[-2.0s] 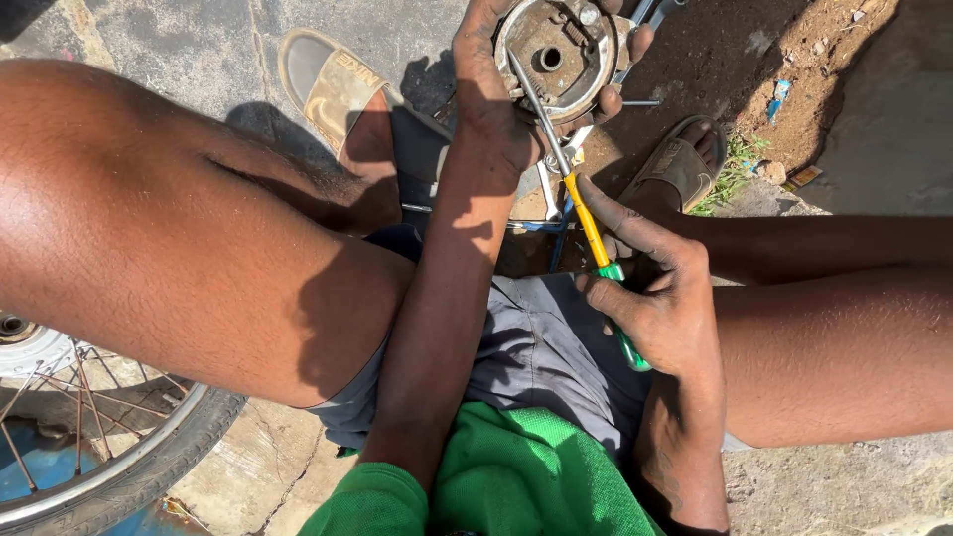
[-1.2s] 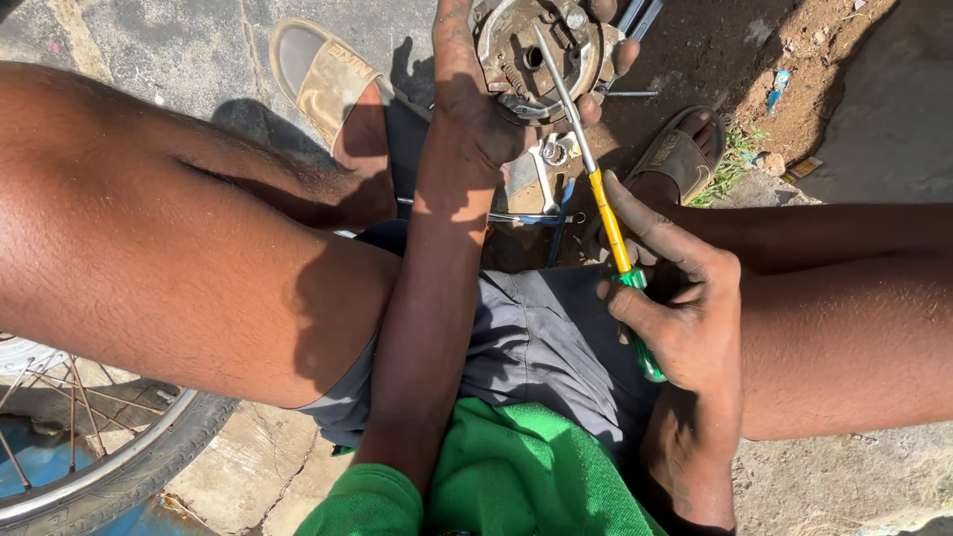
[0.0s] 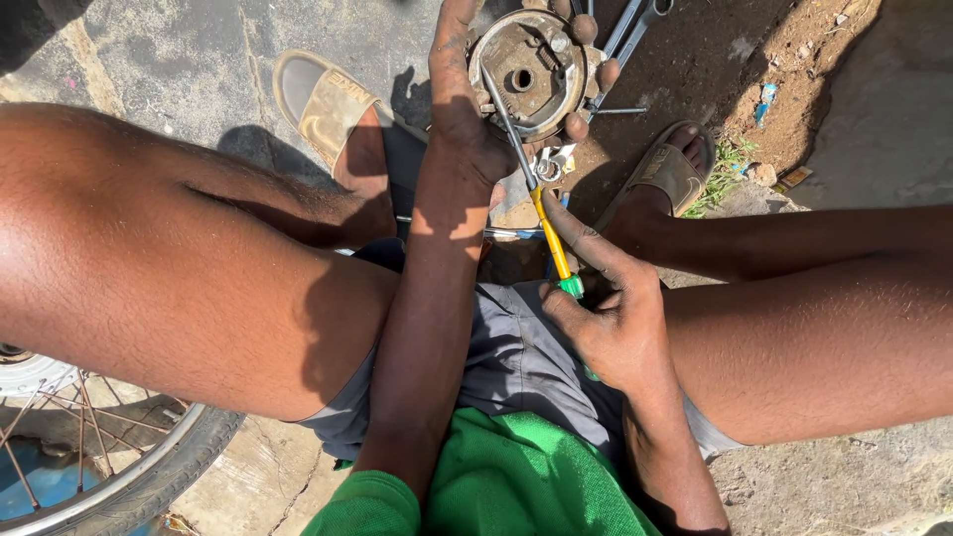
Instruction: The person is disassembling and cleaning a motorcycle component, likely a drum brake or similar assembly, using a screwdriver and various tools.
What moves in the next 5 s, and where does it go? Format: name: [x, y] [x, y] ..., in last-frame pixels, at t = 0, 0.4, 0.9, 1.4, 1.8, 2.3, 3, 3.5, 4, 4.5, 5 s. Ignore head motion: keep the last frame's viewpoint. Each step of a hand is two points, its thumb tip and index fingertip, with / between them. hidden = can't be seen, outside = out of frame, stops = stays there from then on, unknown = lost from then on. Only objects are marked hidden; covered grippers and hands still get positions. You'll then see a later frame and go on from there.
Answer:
round metal drum brake plate: [527, 76] [549, 53] [667, 201] [672, 210] [614, 109] [563, 61] [565, 60] [574, 70] [571, 60] [574, 47] [571, 52]
green and yellow screwdriver: [543, 220] [536, 215] [638, 317] [650, 326] [604, 253] [568, 209] [557, 215] [568, 214] [565, 214] [575, 192] [572, 192]
left hand: outside/[555, 25] outside [626, 137]/[681, 152] [632, 162]/[683, 166] [560, 67]/[625, 62] [491, 6]/outside [511, 6]/outside [514, 7]/outside [518, 11]/outside [517, 6]/outside [519, 8]/outside
right hand: [546, 300]/[551, 201] [531, 290]/[550, 217] [626, 336]/[649, 297] [640, 350]/[657, 312] [603, 285]/[618, 236] [562, 245]/[574, 183] [555, 242]/[560, 194] [566, 247]/[579, 187] [563, 242]/[574, 187] [581, 220]/[574, 160] [578, 220]/[574, 160]

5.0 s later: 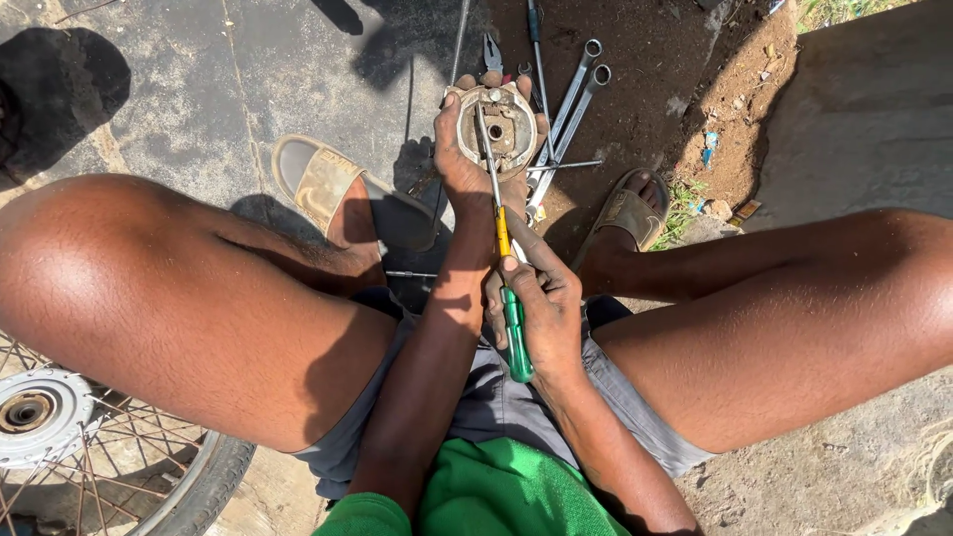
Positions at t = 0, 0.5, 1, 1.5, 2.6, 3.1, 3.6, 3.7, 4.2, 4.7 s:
round metal drum brake plate: [496, 131] [508, 136] [501, 134] [508, 133] [525, 159] [546, 151] [507, 137] [520, 136] [500, 132] [505, 136]
green and yellow screwdriver: [503, 240] [519, 224] [518, 237] [533, 237] [541, 261] [534, 253] [527, 265] [538, 247] [522, 248] [513, 249]
left hand: [451, 103]/[473, 85] [463, 102]/[485, 86] [452, 105]/[476, 84] [466, 96]/[495, 79] [500, 128]/[517, 121] [507, 123]/[530, 109] [465, 101]/[497, 88] [470, 98]/[501, 85] [460, 99]/[489, 84] [461, 101]/[485, 87]
right hand: [508, 262]/[505, 214] [519, 254]/[526, 202] [521, 265]/[519, 214] [539, 264]/[534, 211] [554, 279]/[532, 238] [542, 278]/[550, 241] [524, 287]/[525, 231] [533, 282]/[532, 228] [518, 275]/[519, 223] [512, 273]/[518, 222]

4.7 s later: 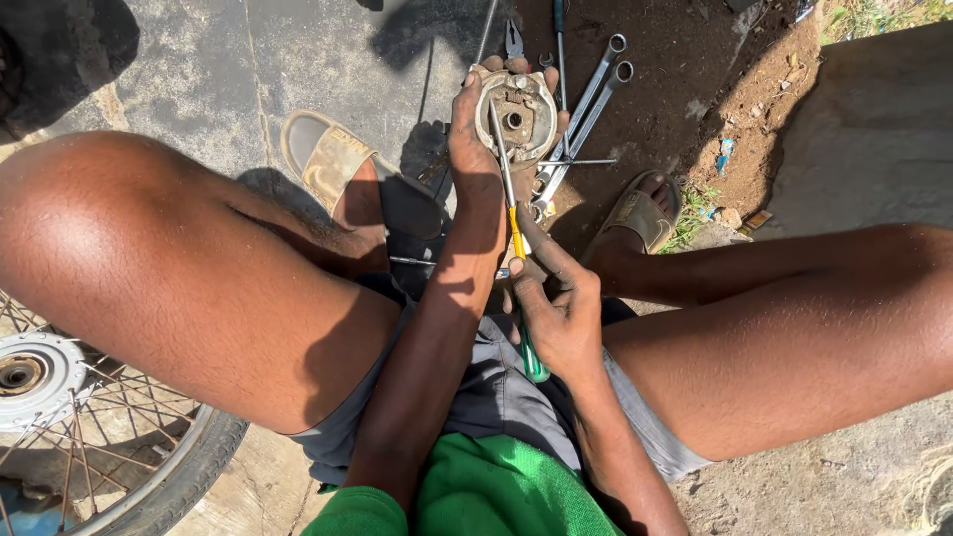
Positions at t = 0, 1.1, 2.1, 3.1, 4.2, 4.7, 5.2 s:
round metal drum brake plate: [515, 119] [530, 105] [534, 111] [532, 115] [511, 114] [509, 120] [507, 122]
green and yellow screwdriver: [517, 238] [548, 230] [547, 239] [552, 218] [530, 235] [530, 258] [527, 255]
left hand: [472, 79]/[498, 66] [462, 79]/[511, 55] [468, 81]/[514, 61] [484, 76]/[524, 63] [470, 68]/[515, 60] [482, 70]/[535, 62] [480, 70]/[534, 63]
right hand: [514, 262]/[523, 210] [550, 260]/[551, 200] [548, 268]/[557, 209] [553, 251]/[555, 196] [536, 267]/[538, 212] [531, 285]/[527, 238] [528, 276]/[524, 239]

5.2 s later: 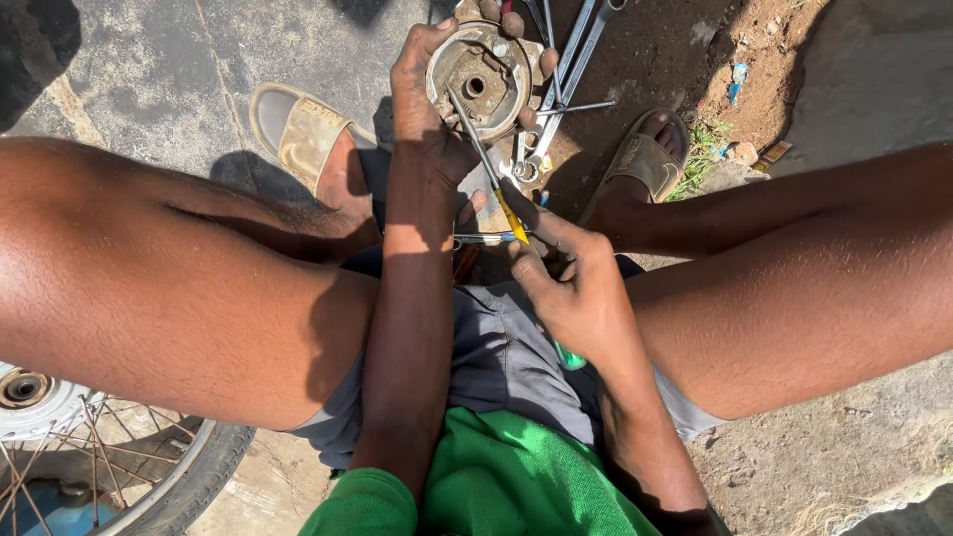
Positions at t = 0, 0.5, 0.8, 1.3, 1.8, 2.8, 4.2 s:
round metal drum brake plate: [479, 83] [488, 96] [483, 98] [470, 92] [469, 103] [477, 86] [469, 62]
green and yellow screwdriver: [517, 228] [532, 230] [537, 230] [511, 228] [530, 233] [506, 219] [487, 191]
left hand: [442, 27]/[501, 12] [458, 37]/[518, 25] [449, 41]/[517, 33] [433, 41]/[502, 29] [436, 50]/[508, 42] [439, 28]/[505, 25] [406, 23]/outside
right hand: [520, 251]/[512, 210] [538, 262]/[525, 192] [545, 265]/[527, 194] [526, 265]/[519, 209] [536, 264]/[524, 211] [503, 240]/[505, 192] [487, 211]/[480, 189]

